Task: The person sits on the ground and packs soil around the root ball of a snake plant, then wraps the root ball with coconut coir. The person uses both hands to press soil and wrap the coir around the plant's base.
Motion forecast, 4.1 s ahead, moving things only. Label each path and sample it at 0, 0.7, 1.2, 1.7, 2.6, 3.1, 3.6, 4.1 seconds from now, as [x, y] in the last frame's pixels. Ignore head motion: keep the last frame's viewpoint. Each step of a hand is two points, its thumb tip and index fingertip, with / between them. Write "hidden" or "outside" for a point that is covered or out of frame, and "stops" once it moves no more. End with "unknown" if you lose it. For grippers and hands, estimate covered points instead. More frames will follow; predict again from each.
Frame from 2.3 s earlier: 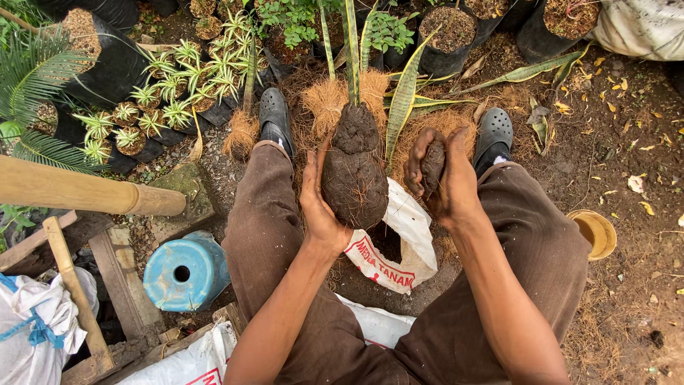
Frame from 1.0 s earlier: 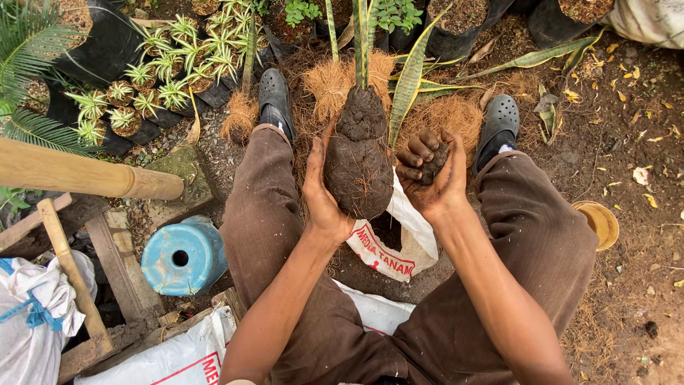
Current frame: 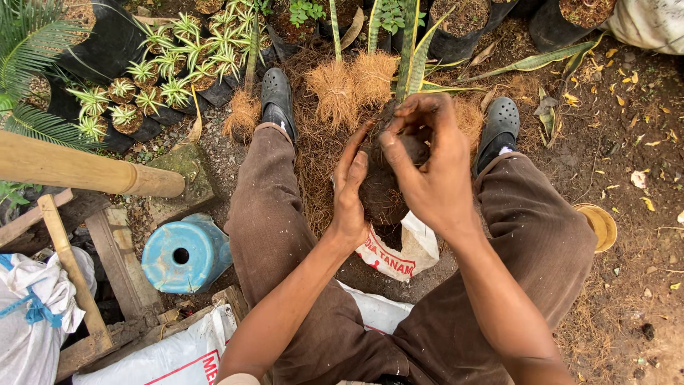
left hand: [362, 158]/[371, 125] [378, 161]/[370, 125] [372, 163]/[372, 126] [371, 154]/[375, 126] [350, 149]/[371, 138] [358, 151]/[372, 139] [368, 152]/[373, 128] [369, 156]/[373, 130]
right hand: [383, 134]/[405, 112] [396, 135]/[401, 97] [427, 126]/[402, 99] [414, 137]/[416, 109] [394, 166]/[399, 104] [381, 176]/[405, 105] [391, 166]/[412, 106] [406, 148]/[412, 112]

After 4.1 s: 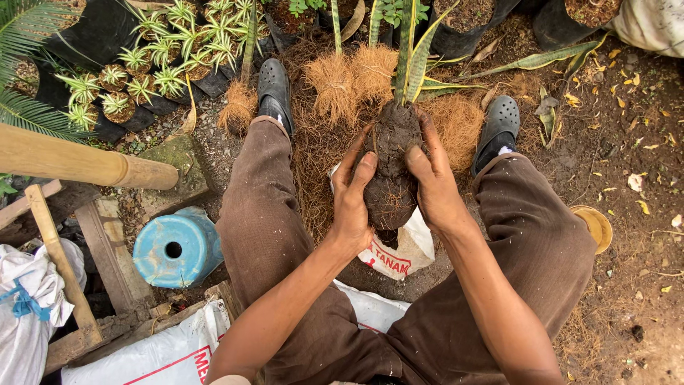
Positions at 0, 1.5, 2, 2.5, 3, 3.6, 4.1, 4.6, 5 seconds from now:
left hand: [370, 158]/[374, 130] [362, 162]/[384, 140] [371, 161]/[388, 145] [379, 164]/[387, 131] [378, 157]/[383, 133] [379, 163]/[380, 134] [382, 164]/[380, 136] [389, 173]/[384, 140] [398, 173]/[388, 139]
right hand: [408, 150]/[414, 112] [418, 155]/[413, 121] [434, 143]/[410, 124] [421, 136]/[402, 123] [388, 169]/[410, 116] [386, 177]/[421, 111] [419, 149]/[417, 119] [421, 144]/[420, 118] [407, 148]/[408, 123]

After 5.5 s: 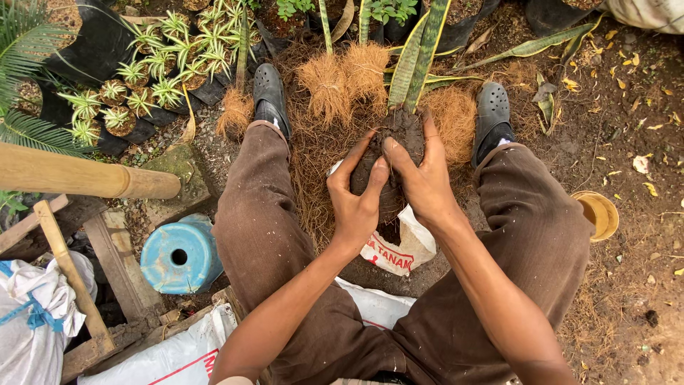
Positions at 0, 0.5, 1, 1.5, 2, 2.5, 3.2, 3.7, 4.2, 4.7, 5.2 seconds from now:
snake plant with soil root ball: [391, 166] [399, 169] [411, 177] [410, 172] [422, 170] [420, 175] [413, 169] [412, 169] [417, 170] [415, 164] [426, 170]
left hand: [387, 163]/[376, 132] [354, 150]/[387, 137] [404, 172]/[393, 144] [424, 178]/[391, 135] [421, 201]/[419, 162] [427, 201]/[405, 150] [440, 207]/[407, 156] [382, 165]/[405, 160] [376, 166]/[400, 158] [440, 205]/[403, 145] [436, 227]/[421, 152]
right hand: [389, 143]/[411, 109] [419, 129]/[406, 105] [420, 126]/[417, 125] [412, 130]/[422, 120] [445, 136]/[439, 122] [424, 132]/[448, 113] [403, 128]/[417, 132] [422, 129]/[420, 116] [422, 131]/[434, 118] [428, 113]/[428, 108] [465, 112]/[443, 108]

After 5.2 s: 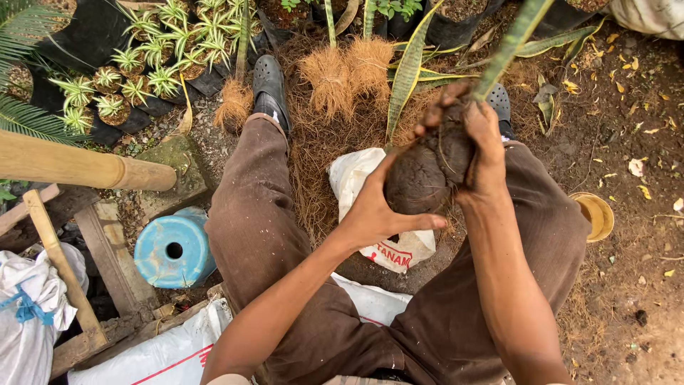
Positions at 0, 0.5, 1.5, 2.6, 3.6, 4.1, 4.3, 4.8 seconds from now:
snake plant with soil root ball: [431, 164] [425, 164] [425, 166] [425, 173] [403, 149] [402, 152] stops
left hand: [440, 223]/[424, 146] [444, 208]/[412, 142] [441, 211]/[405, 146] [381, 167]/[403, 141] [372, 148]/[375, 135] [369, 146]/[382, 142] [365, 148]/[382, 143] [364, 153]/[385, 143]
right hand: [473, 105]/[449, 100] [452, 97]/[442, 102] [425, 108]/[442, 112] [453, 103]/[457, 128] [385, 159]/[411, 85] [390, 148]/[408, 94] [395, 146]/[410, 94] [407, 141]/[415, 102]

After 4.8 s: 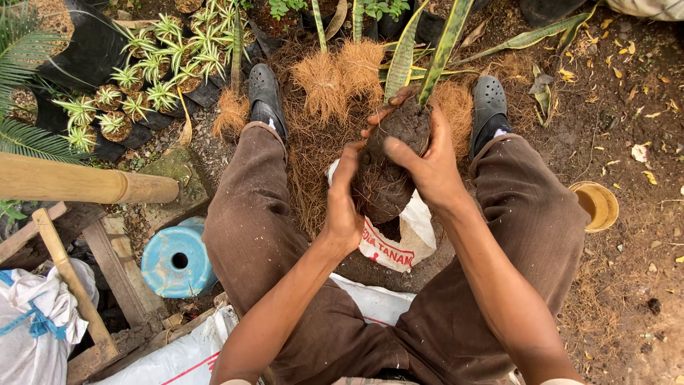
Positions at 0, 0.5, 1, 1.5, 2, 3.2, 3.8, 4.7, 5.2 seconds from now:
snake plant with soil root ball: [392, 158] [398, 170] [403, 172] [395, 180] [395, 167] [399, 165] [387, 164] [406, 173] [406, 173]
left hand: [352, 157]/[373, 146] [363, 160]/[382, 153] [368, 158]/[383, 153] [361, 155]/[386, 147] [369, 158]/[379, 159] [373, 174]/[377, 155] [360, 167]/[360, 153] [403, 199]/[374, 140] [425, 219]/[398, 161]
right hand: [391, 143]/[398, 105] [442, 95]/[414, 110] [457, 99]/[417, 127] [434, 111]/[396, 136] [405, 113]/[398, 116] [423, 108]/[404, 102] [380, 190]/[386, 99] [440, 104]/[432, 119] [425, 111]/[422, 114]

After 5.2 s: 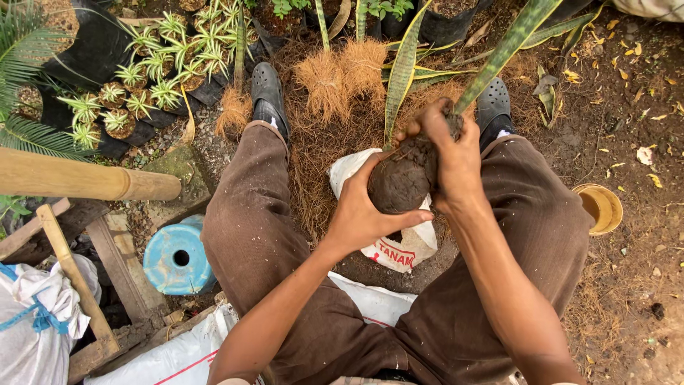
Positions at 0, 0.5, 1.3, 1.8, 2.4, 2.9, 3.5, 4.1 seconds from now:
snake plant with soil root ball: [410, 171] [407, 167] [408, 159] [408, 172] [395, 166] [399, 179] [391, 177] [392, 176]
left hand: [428, 218]/[402, 159] [432, 210]/[390, 140] [411, 201]/[394, 155] [382, 178]/[401, 171] [361, 166]/[368, 146] [388, 174]/[390, 150] [367, 158]/[398, 159] [364, 155]/[394, 154]
right hand: [431, 109]/[428, 112] [413, 112]/[417, 114] [435, 101]/[422, 94] [413, 132]/[409, 111] [375, 148]/[388, 116] [397, 127]/[391, 132] [417, 116]/[384, 120] [406, 120]/[382, 115]

